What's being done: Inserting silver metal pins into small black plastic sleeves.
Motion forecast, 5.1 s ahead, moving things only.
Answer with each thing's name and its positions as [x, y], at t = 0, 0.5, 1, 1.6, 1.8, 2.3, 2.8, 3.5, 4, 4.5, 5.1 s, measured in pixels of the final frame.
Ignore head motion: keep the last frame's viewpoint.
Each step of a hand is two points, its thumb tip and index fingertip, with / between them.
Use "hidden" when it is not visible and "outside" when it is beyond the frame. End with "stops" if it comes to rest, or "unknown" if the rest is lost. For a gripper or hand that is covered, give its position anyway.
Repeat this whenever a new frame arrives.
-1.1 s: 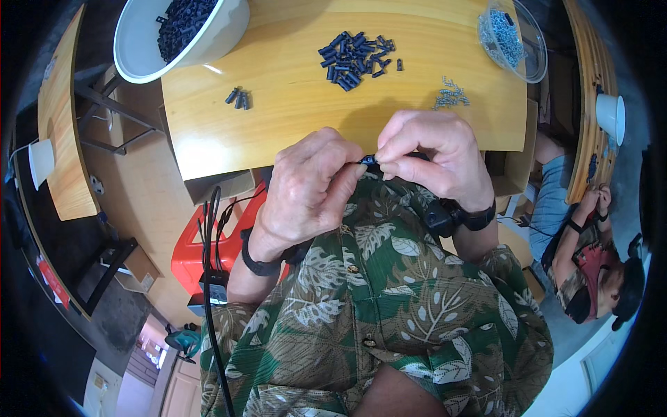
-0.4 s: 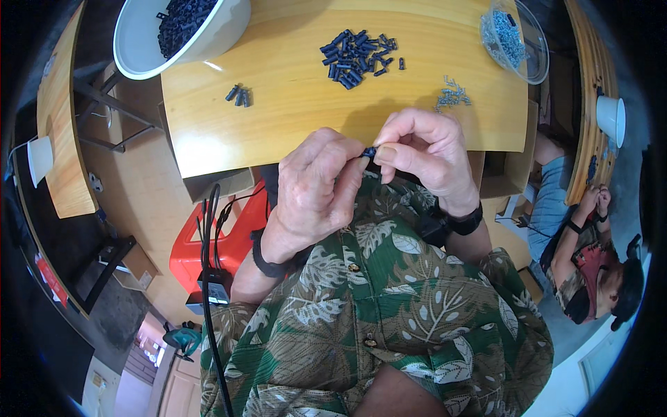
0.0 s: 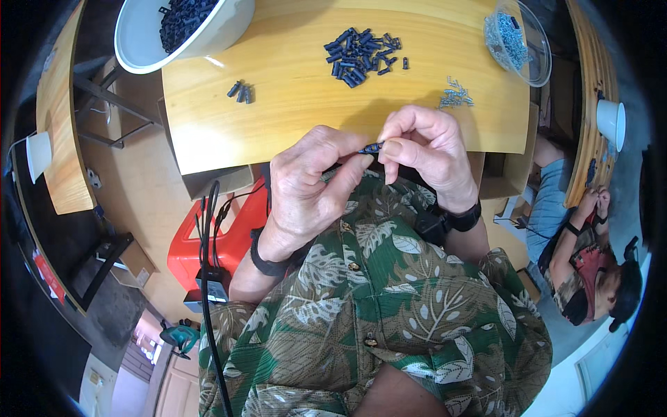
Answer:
black plastic sleeve: [371, 149] [374, 145] [375, 156] [315, 124] [298, 116] [264, 101] [259, 91] stops
black plastic sleeve: [359, 74] [359, 74] [359, 74] [359, 74] [359, 74] [359, 74] [360, 74] [373, 84] [380, 133] [373, 148] [387, 134]
left hand: [365, 163]/[363, 143] [365, 157]/[365, 145] [360, 166]/[372, 141] [364, 175]/[369, 157] [356, 165]/[359, 148] [264, 108]/[258, 104] [277, 113]/[270, 112] [320, 127]/[318, 122] [356, 149]/[357, 130] [363, 156]/[363, 141] [354, 150]/[361, 134]
right hand: [388, 143]/[384, 144] [406, 125]/[382, 133] [382, 168]/[358, 156] [373, 178]/[330, 154] [374, 158]/[344, 160] [371, 107]/[379, 107] [372, 91]/[365, 79] [379, 92]/[384, 86] [390, 133]/[384, 127] [395, 133]/[382, 134] [398, 129]/[386, 123]

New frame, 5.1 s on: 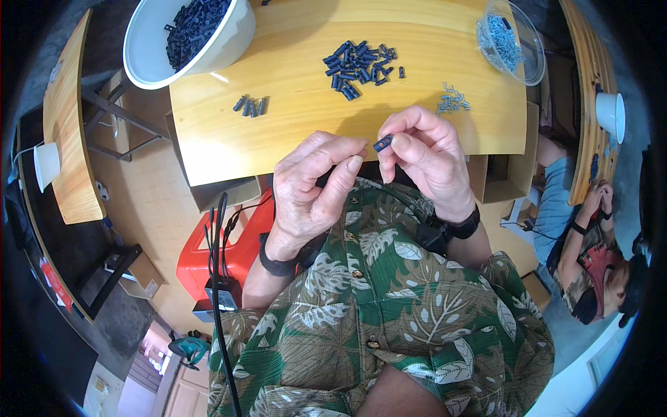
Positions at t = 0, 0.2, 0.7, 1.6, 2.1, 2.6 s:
black plastic sleeve: [382, 143] [375, 147] [366, 146] [360, 145] [359, 146] [363, 153]
left hand: [355, 159]/[360, 144] [361, 161]/[362, 143] [351, 156]/[351, 144] [347, 154]/[345, 145] [346, 155]/[346, 146] [355, 161]/[353, 153]
right hand: [395, 137]/[383, 132] [386, 142]/[377, 136] [371, 150]/[367, 144] [445, 86]/[450, 87] [432, 100]/[426, 104] [397, 144]/[384, 136]

